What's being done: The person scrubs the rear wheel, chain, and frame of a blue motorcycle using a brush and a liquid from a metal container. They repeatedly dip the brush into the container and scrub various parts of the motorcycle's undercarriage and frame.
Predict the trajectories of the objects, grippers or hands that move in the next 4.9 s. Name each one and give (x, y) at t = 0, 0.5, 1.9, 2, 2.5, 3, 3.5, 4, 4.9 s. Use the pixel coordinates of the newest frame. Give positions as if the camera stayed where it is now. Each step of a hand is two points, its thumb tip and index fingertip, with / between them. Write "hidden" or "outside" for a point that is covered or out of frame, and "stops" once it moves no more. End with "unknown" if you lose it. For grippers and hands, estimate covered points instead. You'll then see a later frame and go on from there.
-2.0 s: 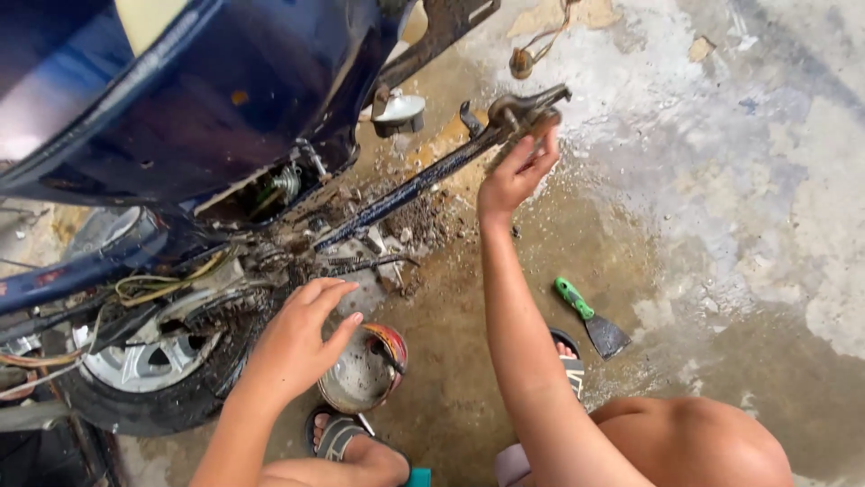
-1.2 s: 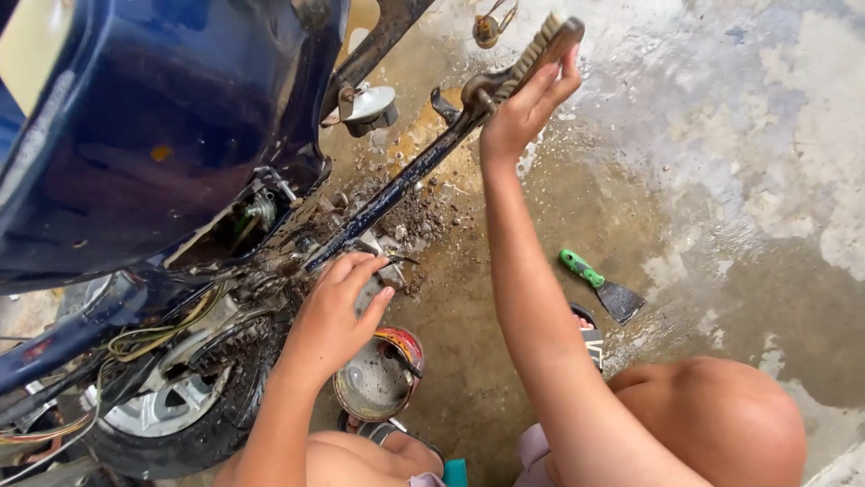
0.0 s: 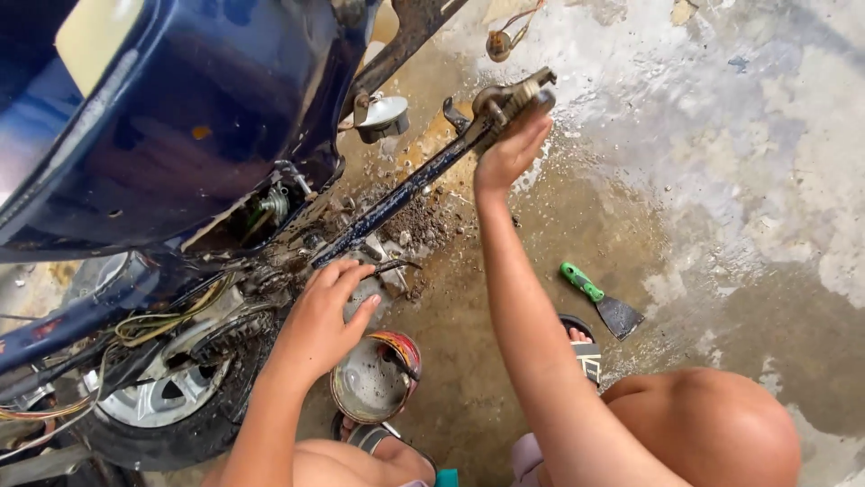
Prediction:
wooden scrub brush: (518, 116) (491, 134) (551, 71) (539, 104) (496, 134) (500, 125) (502, 133) (530, 104) (535, 94)
left hand: (374, 296)/(372, 266) (370, 301)/(369, 268) (382, 309)/(382, 273) (379, 306)/(378, 271) (389, 316)/(389, 279) (381, 319)/(381, 281) (384, 326)/(384, 288) (372, 342)/(374, 302) (356, 361)/(359, 317)
right hand: (532, 124)/(524, 92) (512, 131)/(529, 113) (545, 83)/(597, 68) (536, 95)/(586, 81) (514, 122)/(541, 116) (524, 102)/(543, 89) (506, 131)/(533, 110) (538, 98)/(551, 78) (540, 82)/(554, 57)

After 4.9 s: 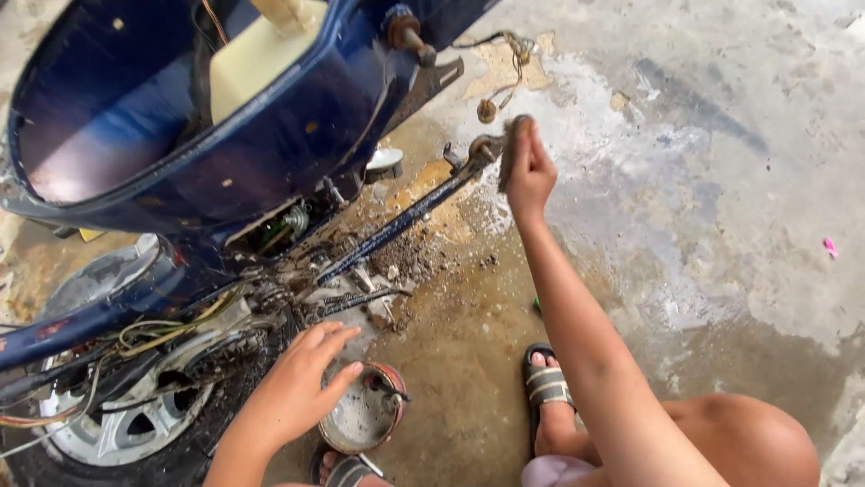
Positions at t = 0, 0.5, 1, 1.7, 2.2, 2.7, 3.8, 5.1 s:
wooden scrub brush: (512, 152) (519, 137) (495, 158) (476, 150) (471, 142) (465, 157) (470, 150) (473, 148)
left hand: (359, 367)/(361, 330) (358, 365)/(358, 328) (363, 367)/(364, 329) (364, 368)/(363, 330) (372, 359)/(370, 322) (378, 320)/(378, 290) (385, 282)/(389, 255) (388, 287)/(391, 257)
right hand: (517, 142)/(526, 125) (517, 131)/(533, 115) (498, 143)/(499, 121) (472, 183)/(465, 134) (439, 157)/(474, 126) (441, 177)/(477, 139) (457, 163)/(478, 129) (458, 176)/(474, 132)

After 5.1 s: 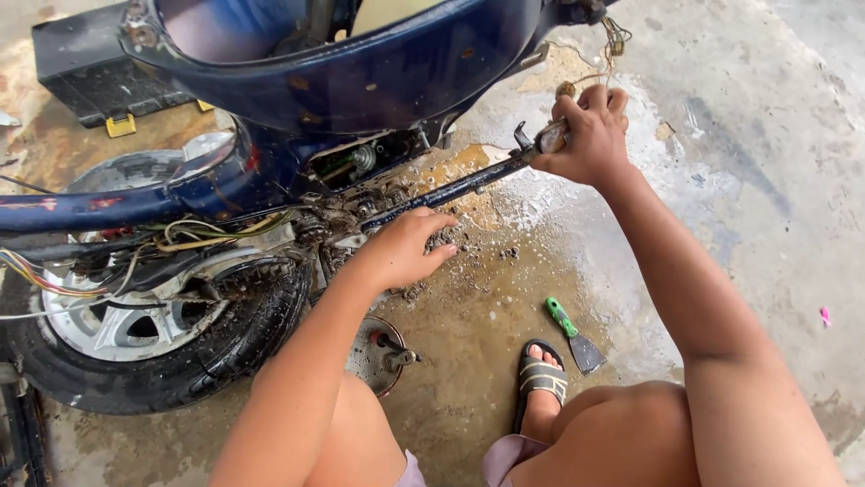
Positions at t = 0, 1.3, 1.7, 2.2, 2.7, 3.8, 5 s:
wooden scrub brush: (556, 137) (539, 145) (573, 107) (559, 142) (565, 144) (576, 138) (574, 131)
left hand: (453, 248)/(456, 221) (421, 255)/(425, 226) (423, 257)/(428, 228) (426, 255)/(428, 227) (427, 257)/(429, 229) stops
right hand: (534, 160)/(560, 121) (532, 161)/(543, 116) (556, 130)/(555, 96) (539, 158)/(548, 99) (546, 146)/(557, 86) (559, 132)/(573, 88) (569, 108)/(583, 107)

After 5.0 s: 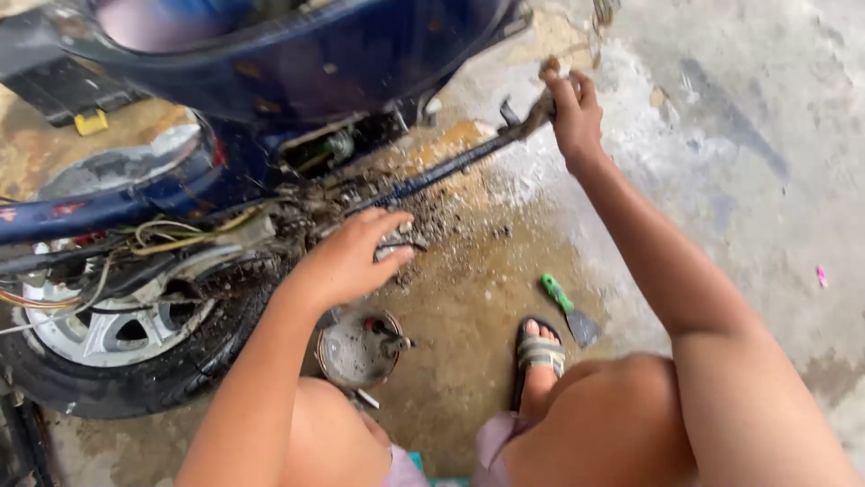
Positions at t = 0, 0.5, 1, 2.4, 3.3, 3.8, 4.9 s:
wooden scrub brush: (558, 97) (567, 97) (570, 88) (521, 109) (526, 104) (532, 106) (459, 242)
left hand: (408, 249)/(410, 215) (408, 248)/(407, 214) (493, 202)/(481, 153) (544, 116)/(506, 81) (541, 116)/(509, 84) (549, 109)/(514, 78) (465, 221)/(434, 211)
right hand: (552, 73)/(567, 72) (546, 69)/(578, 69) (594, 41)/(566, 93) (625, 130)/(568, 150) (629, 124)/(578, 145) (629, 127)/(582, 147) (467, 297)/(467, 226)

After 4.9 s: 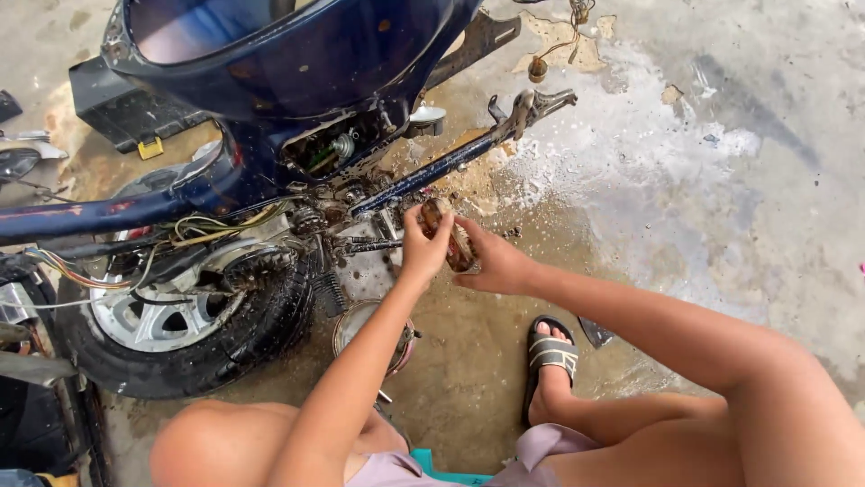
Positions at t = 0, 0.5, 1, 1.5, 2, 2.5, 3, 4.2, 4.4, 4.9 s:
wooden scrub brush: (447, 235) (434, 218) (497, 132) (490, 117) (486, 131) (485, 117) (485, 128) (484, 162) (484, 168) (503, 144)
left hand: (452, 216)/(427, 209) (429, 241)/(414, 209) (404, 244)/(413, 211) (388, 282)/(412, 241) (381, 301)/(411, 259) (375, 298)/(404, 256) (370, 293)/(400, 258) (359, 285)/(381, 243) (364, 282)/(377, 238) (415, 263)/(425, 230)
right hand: (454, 286)/(455, 220) (415, 241)/(436, 211) (481, 149)/(495, 108) (474, 127)/(501, 89) (471, 139)/(497, 103) (468, 142)/(488, 107) (471, 151)/(484, 124) (461, 181)/(480, 146) (466, 179)/(487, 150) (498, 145)/(530, 138)

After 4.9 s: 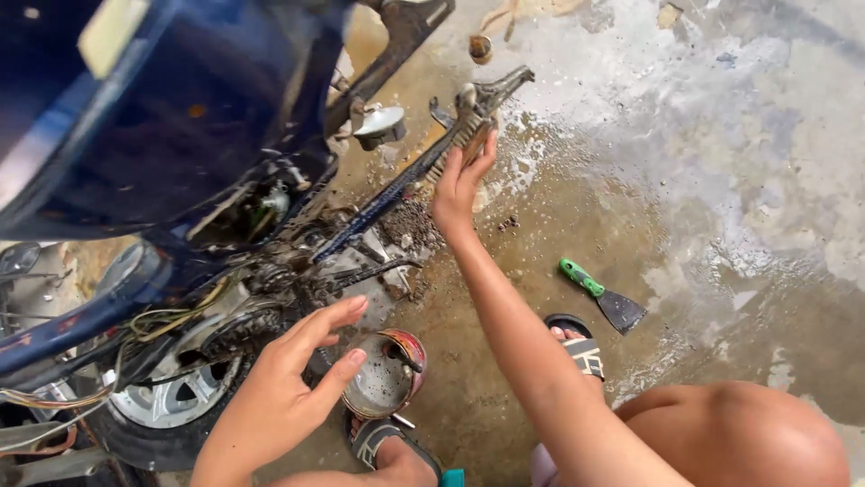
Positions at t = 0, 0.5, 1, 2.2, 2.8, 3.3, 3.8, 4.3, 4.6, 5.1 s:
wooden scrub brush: (459, 147) (507, 110) (487, 129) (436, 177) (449, 154) (433, 186) (428, 195) (441, 177) (500, 118) (455, 156)
left hand: (358, 350)/(370, 298) (391, 348)/(398, 295) (398, 336)/(405, 285) (350, 374)/(360, 319) (354, 353)/(363, 301) (346, 360)/(355, 308) (331, 346)/(339, 295) (335, 351)/(344, 300) (340, 359)/(345, 310) (311, 346)/(315, 300)
right hand: (453, 152)/(490, 132) (509, 114)/(529, 105) (484, 128)/(512, 109) (418, 192)/(415, 173) (438, 171)/(460, 148) (425, 189)/(438, 173) (426, 195)/(434, 181) (452, 170)/(467, 156) (505, 121)/(517, 117) (474, 147)/(491, 139)

